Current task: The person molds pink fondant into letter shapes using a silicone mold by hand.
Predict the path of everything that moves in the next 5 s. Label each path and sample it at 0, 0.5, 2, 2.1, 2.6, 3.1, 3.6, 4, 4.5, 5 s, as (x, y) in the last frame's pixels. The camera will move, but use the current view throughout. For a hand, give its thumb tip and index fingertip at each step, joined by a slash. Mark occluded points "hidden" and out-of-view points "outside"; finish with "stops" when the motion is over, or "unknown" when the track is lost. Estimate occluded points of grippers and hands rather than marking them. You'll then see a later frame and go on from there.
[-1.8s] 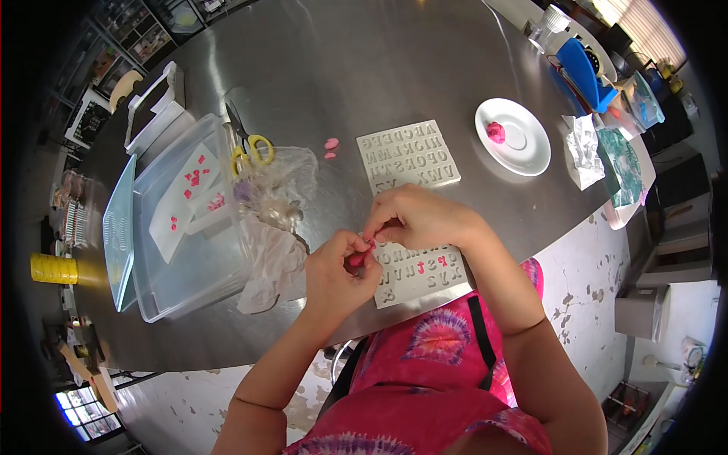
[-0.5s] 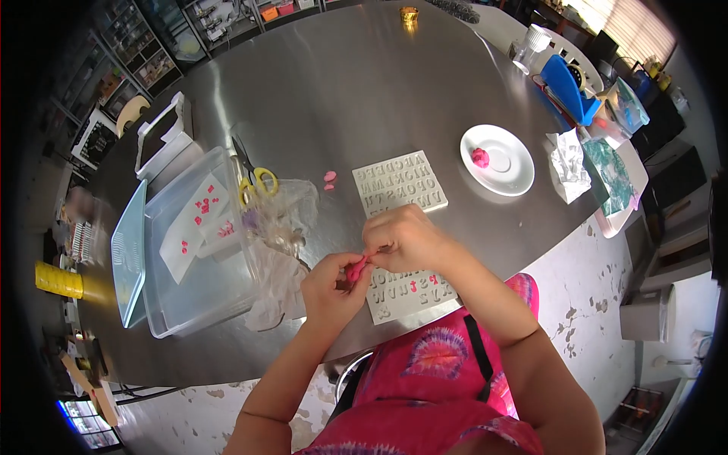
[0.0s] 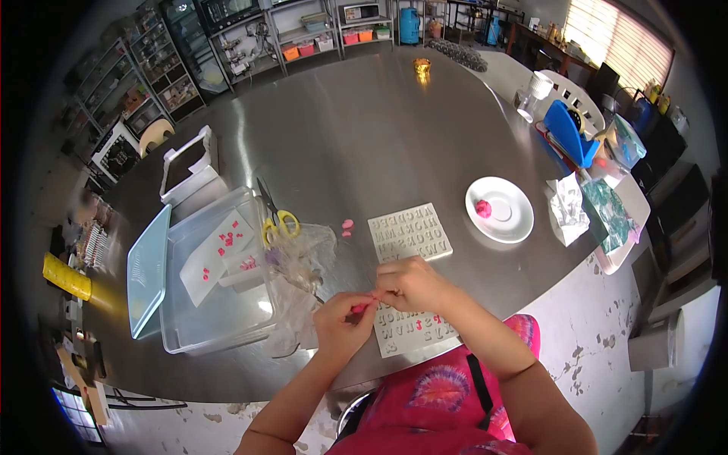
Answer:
pink fondant lump: (359, 308) (356, 304) (353, 299) (352, 298) (358, 303) (370, 298) (373, 296) (361, 294) (373, 300) (367, 304)
left hand: (374, 301)/(370, 299) (369, 300)/(360, 296) (364, 296)/(352, 290) (365, 295)/(350, 288) (366, 299)/(355, 295) (371, 301)/(366, 300) (374, 302)/(371, 301) (372, 301)/(360, 298) (382, 308)/(371, 302) (380, 306)/(368, 295)
right hand: (381, 295)/(381, 291) (379, 294)/(379, 287) (388, 279)/(386, 275) (388, 278)/(381, 271) (376, 299)/(368, 294) (380, 297)/(376, 293) (379, 295)/(382, 294) (374, 296)/(367, 286) (381, 298)/(387, 297) (377, 300)/(377, 296)

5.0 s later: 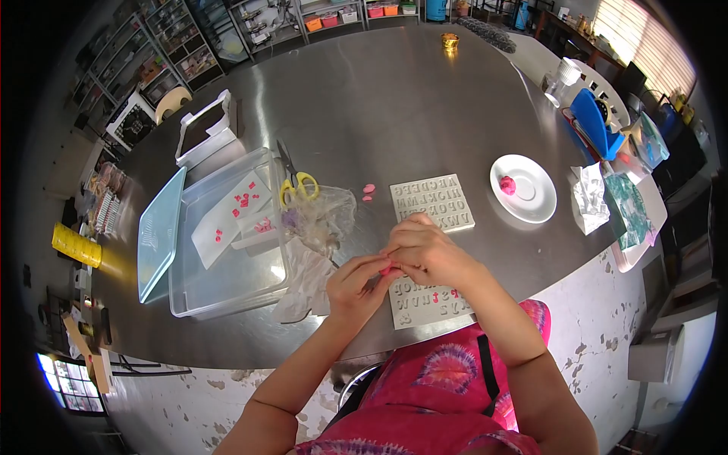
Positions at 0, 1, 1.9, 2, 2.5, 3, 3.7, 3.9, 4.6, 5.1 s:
pink fondant lump: (386, 271) (371, 272) (383, 290) (383, 290) (385, 290) (389, 289) (386, 288) stops
left hand: (398, 274)/(387, 261) (381, 265)/(375, 254) (395, 285)/(391, 272) (396, 285)/(392, 273) (398, 288)/(390, 275) (396, 288)/(387, 276) (397, 285)/(384, 277) (396, 284)/(384, 274) stops
right hand: (396, 267)/(396, 263) (403, 251)/(395, 242) (400, 265)/(393, 256) (401, 265)/(392, 255) (401, 266)/(392, 257) (396, 271)/(391, 260) (397, 260)/(394, 253) (400, 264)/(398, 256) (401, 270)/(397, 263) (402, 273)/(401, 268)

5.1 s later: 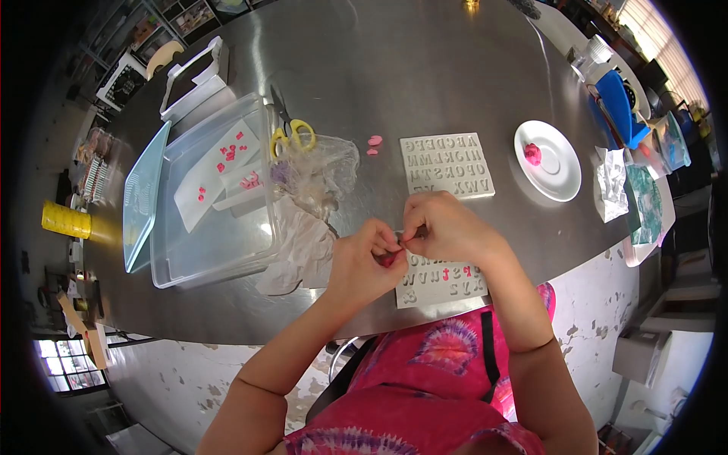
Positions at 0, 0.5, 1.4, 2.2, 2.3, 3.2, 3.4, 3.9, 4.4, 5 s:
pink fondant lump: (387, 259) (368, 244) (362, 233) (377, 234) (376, 234) (379, 237) (378, 237) (377, 237) (378, 243) (384, 249)
left hand: (402, 254)/(388, 239) (381, 233)/(348, 217) (387, 224)/(359, 202) (393, 237)/(386, 211) (392, 239)/(387, 211) (389, 237)/(388, 215) (389, 238)/(388, 214) (389, 238)/(386, 214) (390, 245)/(389, 221) (395, 253)/(390, 224)

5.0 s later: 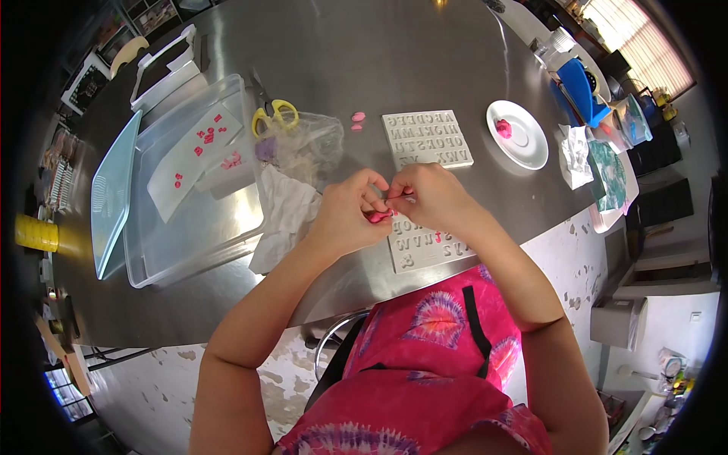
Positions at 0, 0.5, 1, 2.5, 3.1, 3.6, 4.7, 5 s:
pink fondant lump: (378, 216) (378, 219) (384, 222) (382, 220) (351, 193) (371, 200) stops
left hand: (389, 219)/(382, 191) (391, 232)/(381, 200) (396, 233)/(378, 210) (396, 231)/(379, 214) (363, 190)/(357, 185) (379, 207)/(381, 194) stops
right hand: (396, 204)/(397, 198) (397, 201)/(395, 195) (397, 207)/(394, 200) (398, 210)/(391, 205) (396, 213)/(391, 208) (404, 219)/(396, 207) (395, 206)/(397, 203) (396, 204)/(398, 202)

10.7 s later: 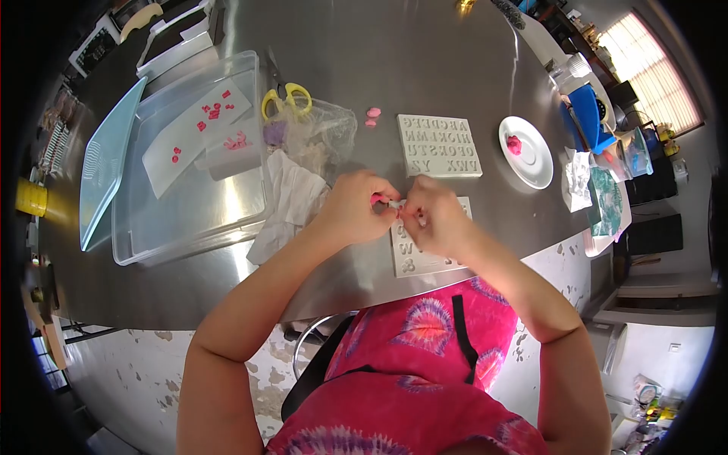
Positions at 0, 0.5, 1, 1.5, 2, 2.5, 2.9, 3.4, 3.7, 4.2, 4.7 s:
left hand: (392, 213)/(395, 198) (388, 206)/(391, 198) (390, 204)/(391, 199) (390, 204)/(390, 201) (389, 203)/(389, 200) (388, 203)/(390, 197) (388, 202)/(390, 198) (397, 208)/(397, 202) (390, 204)/(393, 197) (393, 208)/(396, 198) (383, 199)/(392, 197)
right hand: (403, 215)/(411, 214) (409, 203)/(414, 203) (401, 205)/(409, 206) (409, 201)/(416, 201) (409, 210)/(415, 209) (406, 221)/(405, 218) (419, 212)/(418, 205) (469, 220)/(471, 204) (415, 227)/(410, 215) (414, 254)/(406, 227) (400, 239)/(397, 218)

